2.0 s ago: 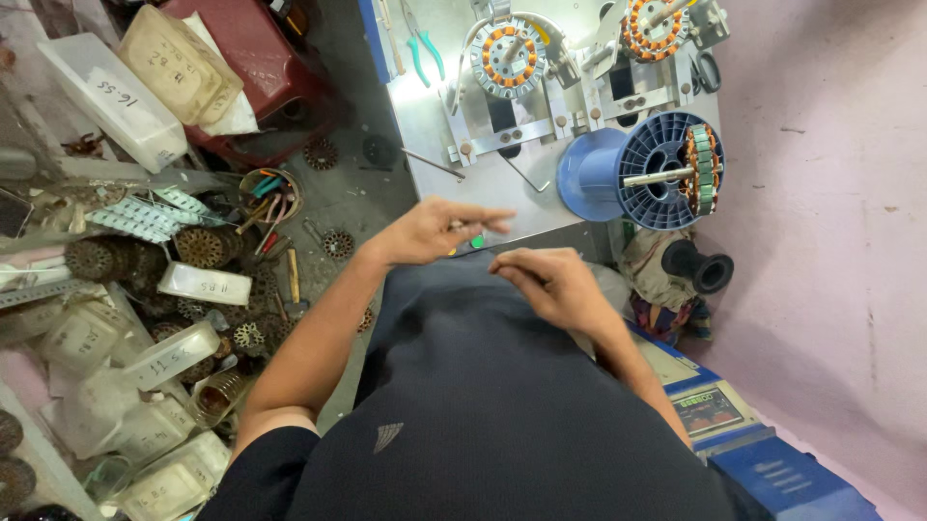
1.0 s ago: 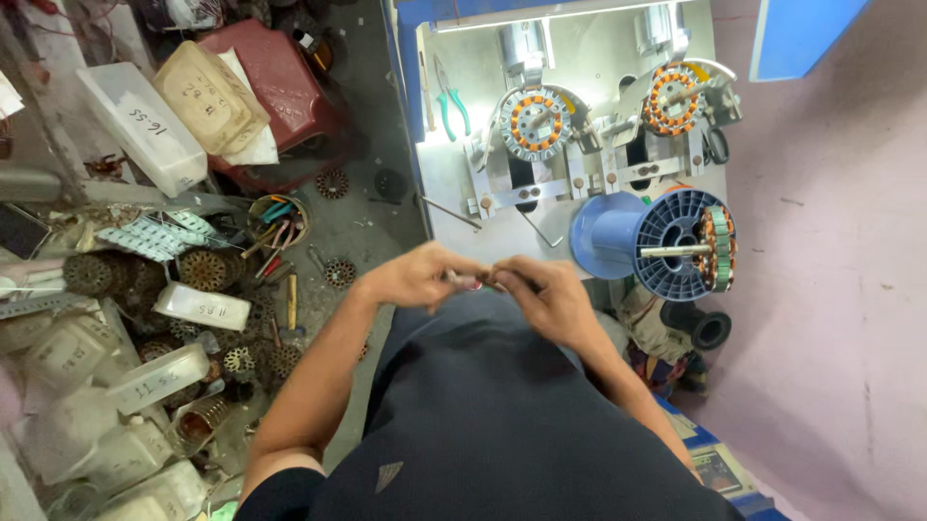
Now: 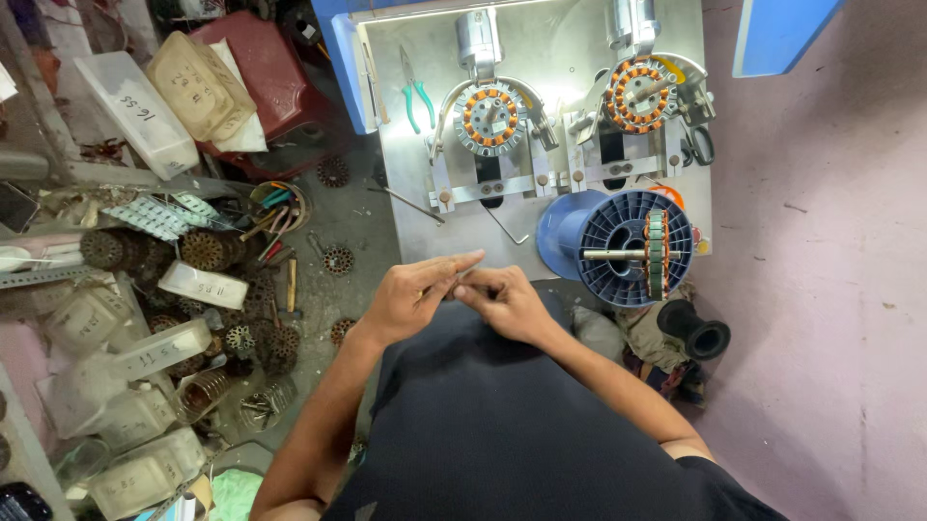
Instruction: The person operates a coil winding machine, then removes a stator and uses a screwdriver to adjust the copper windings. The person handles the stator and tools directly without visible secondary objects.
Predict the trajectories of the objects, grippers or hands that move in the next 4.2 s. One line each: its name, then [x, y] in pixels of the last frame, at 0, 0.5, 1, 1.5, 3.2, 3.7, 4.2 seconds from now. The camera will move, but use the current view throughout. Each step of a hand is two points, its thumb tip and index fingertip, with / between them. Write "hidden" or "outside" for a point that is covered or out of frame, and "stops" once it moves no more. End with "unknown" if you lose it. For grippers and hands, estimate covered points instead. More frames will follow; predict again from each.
left hand: [456, 273]/[474, 252] [456, 265]/[442, 250] [466, 252]/[466, 217] [480, 246]/[478, 259] [447, 246]/[422, 241] [448, 269]/[423, 256] [442, 284]/[428, 263]
right hand: [460, 292]/[460, 294] [477, 285]/[465, 257] [492, 263]/[483, 236] [492, 254]/[493, 246] outside unknown

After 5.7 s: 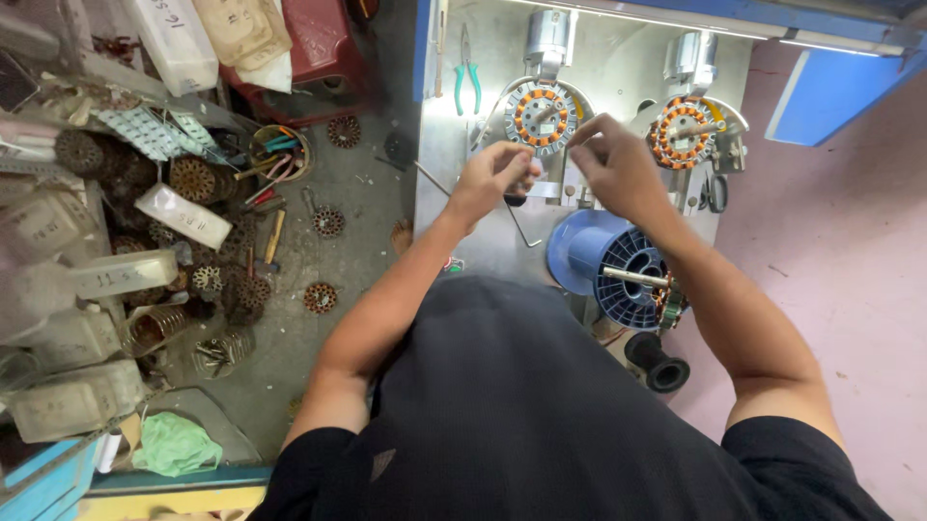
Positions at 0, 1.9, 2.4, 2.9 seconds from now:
left hand: [524, 157]/[532, 155] [469, 233]/[469, 232] [464, 258]/[445, 226] [437, 270]/[442, 244]
right hand: [576, 150]/[578, 144] [599, 20]/outside [578, 224]/[569, 220] [566, 236]/[561, 232]

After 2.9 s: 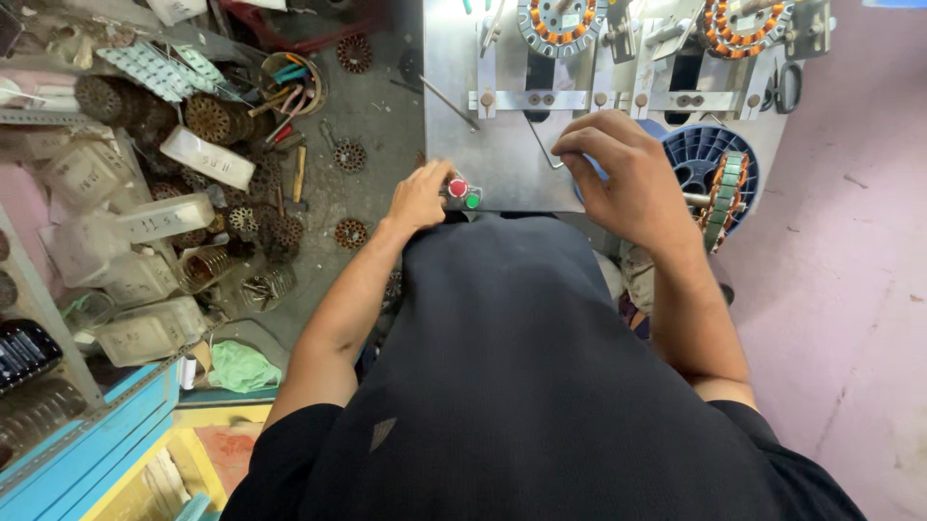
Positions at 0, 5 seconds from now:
left hand: [444, 202]/[448, 174] [588, 169]/[583, 167]

